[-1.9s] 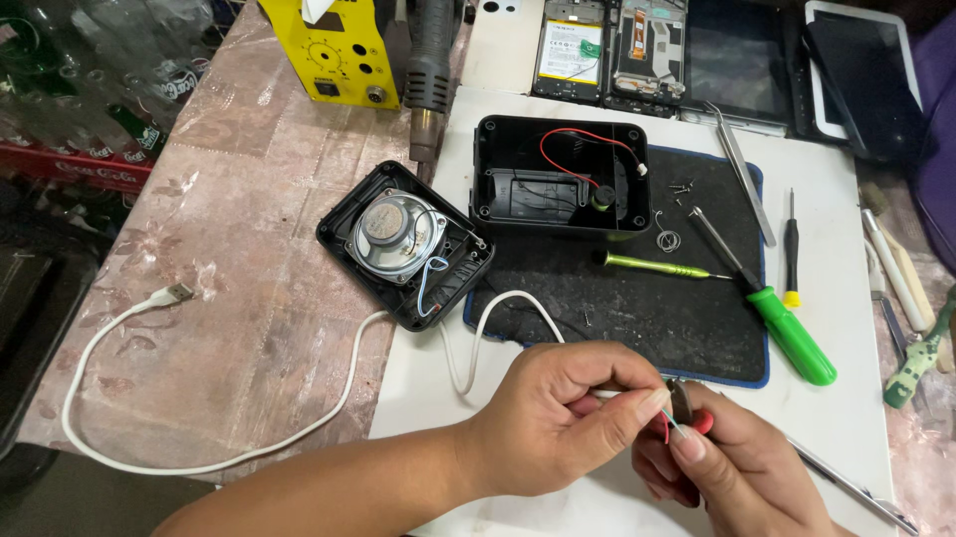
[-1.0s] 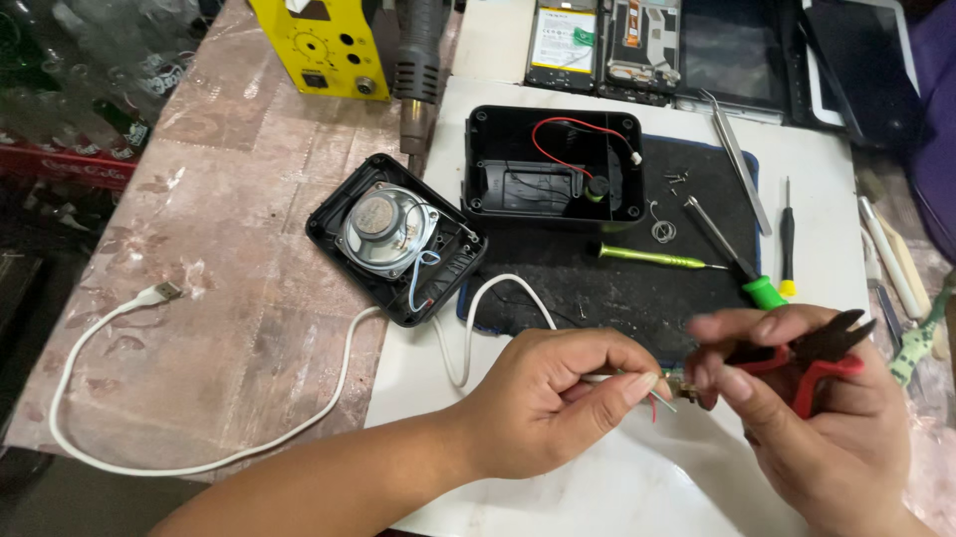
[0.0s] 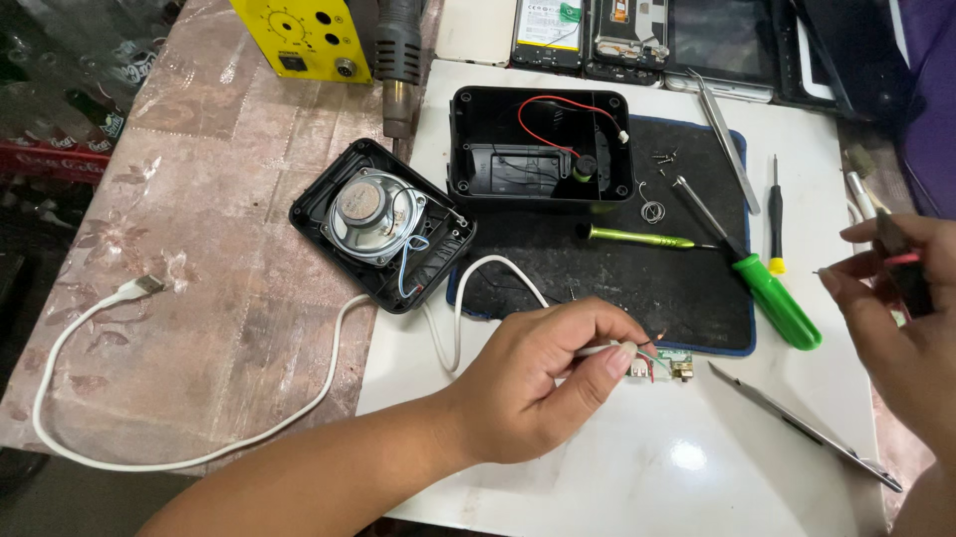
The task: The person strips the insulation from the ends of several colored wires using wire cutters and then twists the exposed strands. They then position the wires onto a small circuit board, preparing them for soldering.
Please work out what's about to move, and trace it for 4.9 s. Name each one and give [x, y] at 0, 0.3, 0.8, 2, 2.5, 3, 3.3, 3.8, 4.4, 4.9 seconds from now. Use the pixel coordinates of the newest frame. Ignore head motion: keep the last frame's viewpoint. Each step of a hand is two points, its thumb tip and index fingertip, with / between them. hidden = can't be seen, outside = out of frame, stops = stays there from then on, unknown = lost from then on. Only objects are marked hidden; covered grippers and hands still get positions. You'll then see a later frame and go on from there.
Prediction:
red-handled wire cutters: [901, 261] [875, 249] [782, 359] [703, 367] [686, 364] [684, 361] [682, 361] [677, 358] [674, 358] [676, 367]
left hand: [623, 360]/[636, 355] [620, 355]/[635, 344] [632, 371]/[633, 355] [619, 346]/[624, 338] [628, 348]/[628, 345] [628, 350]/[633, 337] [627, 352]/[629, 339] [627, 358]/[626, 342] [631, 360]/[629, 340] [635, 360]/[627, 353]
right hand: [831, 270]/[863, 241] [838, 259]/[867, 227] [704, 359]/[712, 331] [669, 381]/[650, 352] [657, 378]/[644, 356] [655, 371]/[641, 337] [656, 371]/[647, 333] [652, 365]/[644, 324] [647, 364]/[643, 335] [650, 371]/[648, 355]

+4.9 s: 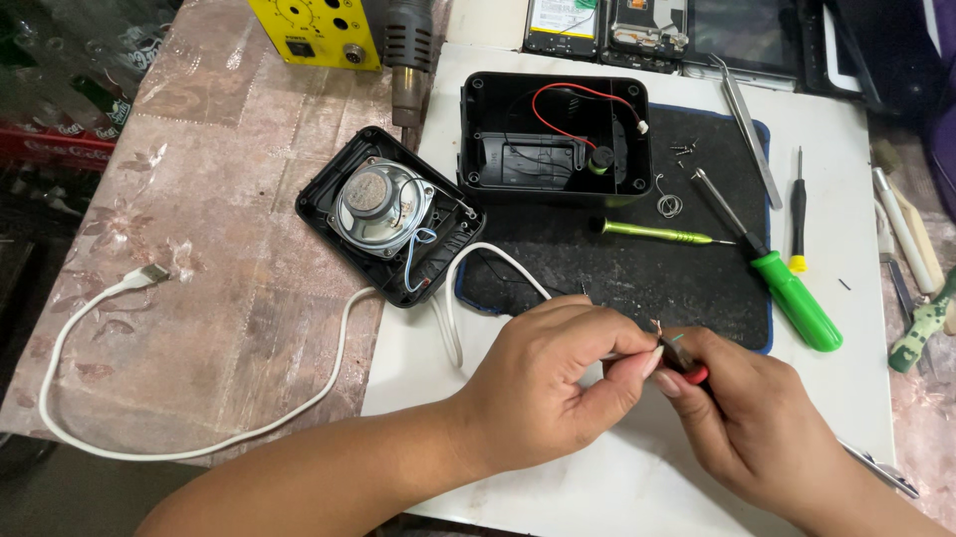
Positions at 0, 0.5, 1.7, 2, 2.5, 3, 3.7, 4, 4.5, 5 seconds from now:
red-handled wire cutters: [693, 373] [713, 370] [707, 385] [707, 385] [707, 386] [705, 390] [700, 385] [700, 385] [698, 387] [700, 397]
left hand: [654, 368]/[645, 361] [640, 350]/[653, 341] [652, 367]/[660, 356] [657, 368]/[662, 358] [657, 370]/[661, 363] [660, 372]/[661, 372] [653, 377]/[646, 374] [651, 377]/[645, 374] [652, 381]/[646, 377] [650, 390]/[656, 376]
right hand: [665, 377]/[663, 359] [680, 378]/[666, 340] [671, 381]/[668, 337] [675, 385]/[673, 347] [672, 385]/[668, 353] [676, 404]/[673, 408] [669, 392]/[663, 358] [663, 389]/[666, 364] [665, 391]/[668, 363] [676, 407]/[673, 398]

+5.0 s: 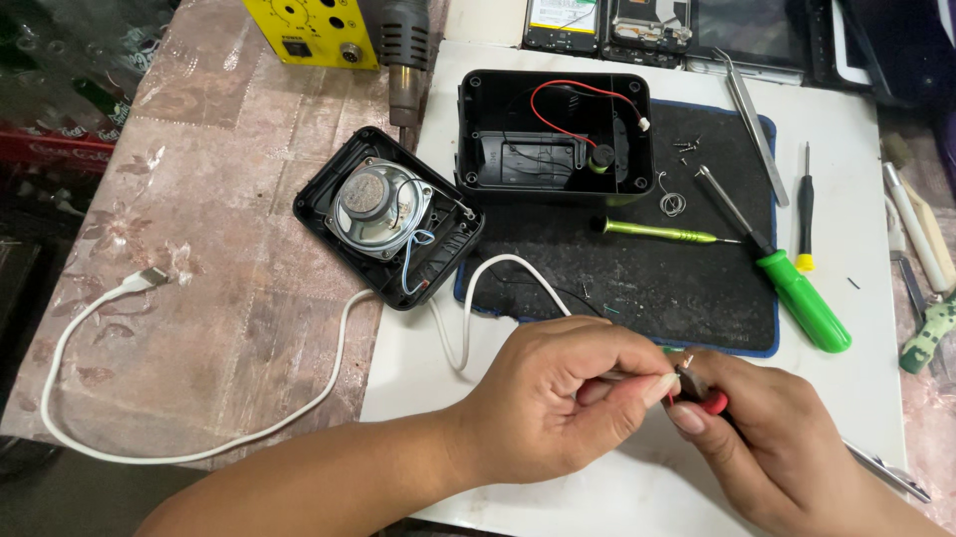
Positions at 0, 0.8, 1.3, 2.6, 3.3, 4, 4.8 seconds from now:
red-handled wire cutters: [707, 400] [717, 403] [718, 399] [823, 399] [738, 385] [710, 381] [720, 387]
left hand: [654, 396]/[659, 381] [666, 398]/[667, 389] [665, 390]/[670, 382] [660, 377]/[680, 348] [648, 361]/[665, 341] [648, 366]/[661, 356] [661, 385]/[674, 367]
right hand: [681, 411]/[678, 401] [709, 422]/[663, 418] [716, 420]/[672, 419] [719, 384]/[749, 351] [681, 381]/[714, 329] [674, 369]/[682, 314] [678, 383]/[673, 336]

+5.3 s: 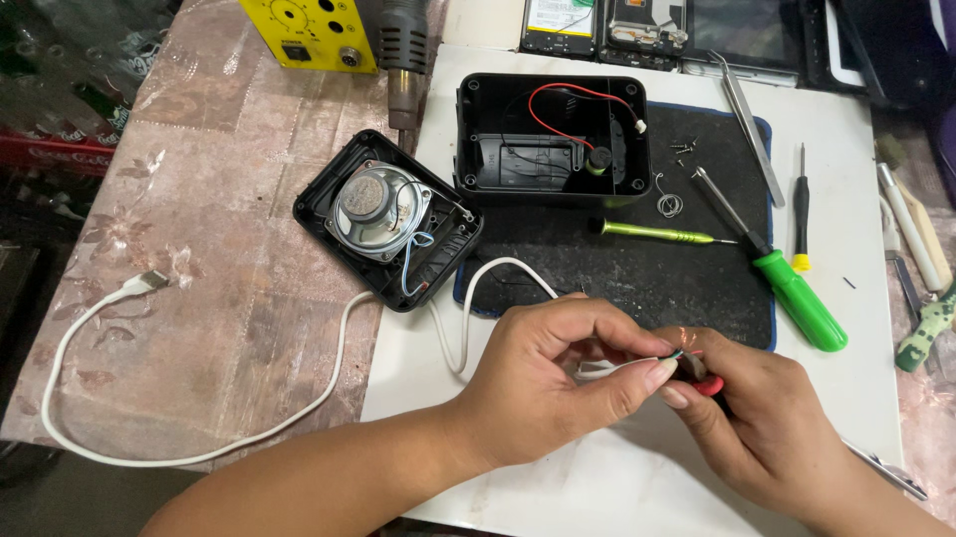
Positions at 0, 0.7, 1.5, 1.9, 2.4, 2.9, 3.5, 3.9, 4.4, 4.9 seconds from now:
red-handled wire cutters: [705, 382] [697, 380] [697, 385] [697, 386] [702, 386] [711, 410] [713, 412] [718, 412] [719, 413] [716, 395]
left hand: [652, 378]/[659, 357] [655, 380]/[643, 369] [661, 384]/[650, 376] [665, 382]/[653, 378] [664, 386]/[651, 374] [657, 397]/[664, 400] [663, 405]/[667, 407] [664, 405]/[672, 404] [663, 405]/[670, 404] [662, 391]/[667, 387]
right hand: [667, 386]/[656, 345] [661, 387]/[645, 346] [666, 388]/[657, 354] [667, 390]/[668, 357] [668, 390]/[659, 347] [662, 405]/[678, 340] [657, 408]/[673, 349] [675, 409]/[679, 355] [674, 403]/[681, 363] [677, 401]/[679, 354]

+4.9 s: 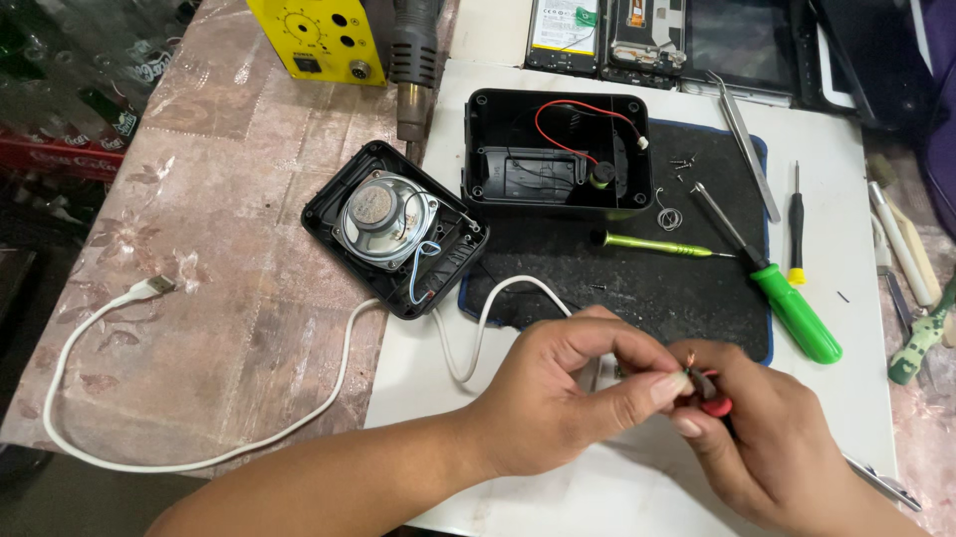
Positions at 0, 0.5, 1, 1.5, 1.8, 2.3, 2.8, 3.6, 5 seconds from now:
right hand: [677, 407]/[678, 361] [683, 398]/[672, 353] [677, 394]/[677, 351] [692, 403]/[669, 395] [702, 408]/[666, 416] [690, 409]/[675, 384] [682, 399]/[678, 365] [718, 411]/[659, 408] [686, 409]/[672, 407]

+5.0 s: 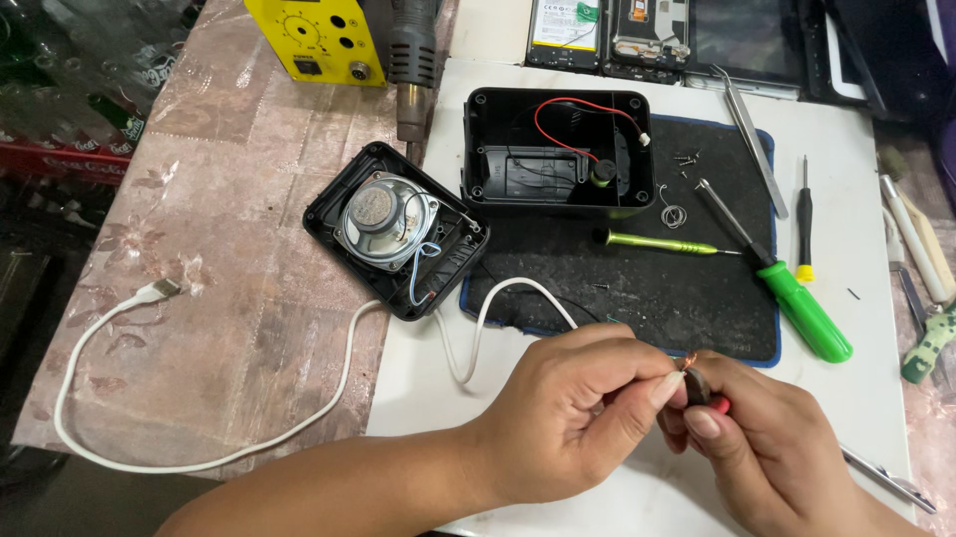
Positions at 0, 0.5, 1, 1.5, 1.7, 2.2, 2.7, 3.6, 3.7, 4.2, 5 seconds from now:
red-handled wire cutters: [710, 401] [711, 403] [708, 407] outside outside outside outside outside stops
white USB cable with colored wire ends: [353, 333] [353, 329] [350, 332] [356, 354] [351, 365] [339, 364] [341, 362] [345, 366] [346, 364] [344, 363] [338, 364]
left hand: [667, 388]/[662, 407] [671, 390]/[672, 402] [666, 384]/[669, 396] [665, 394]/[682, 390] [658, 399]/[693, 378] [658, 391]/[680, 372] [657, 389]/[674, 367] [657, 400]/[679, 372] [659, 409]/[676, 377] [664, 425]/[683, 388] [658, 429]/[684, 400]
right hand: [688, 411]/[674, 408] [724, 414]/[662, 414] [731, 402]/[669, 406] outside/[947, 370] outside outside outside [693, 456]/[711, 379] [698, 460]/[714, 383] [701, 430]/[714, 400] [706, 437]/[704, 438]

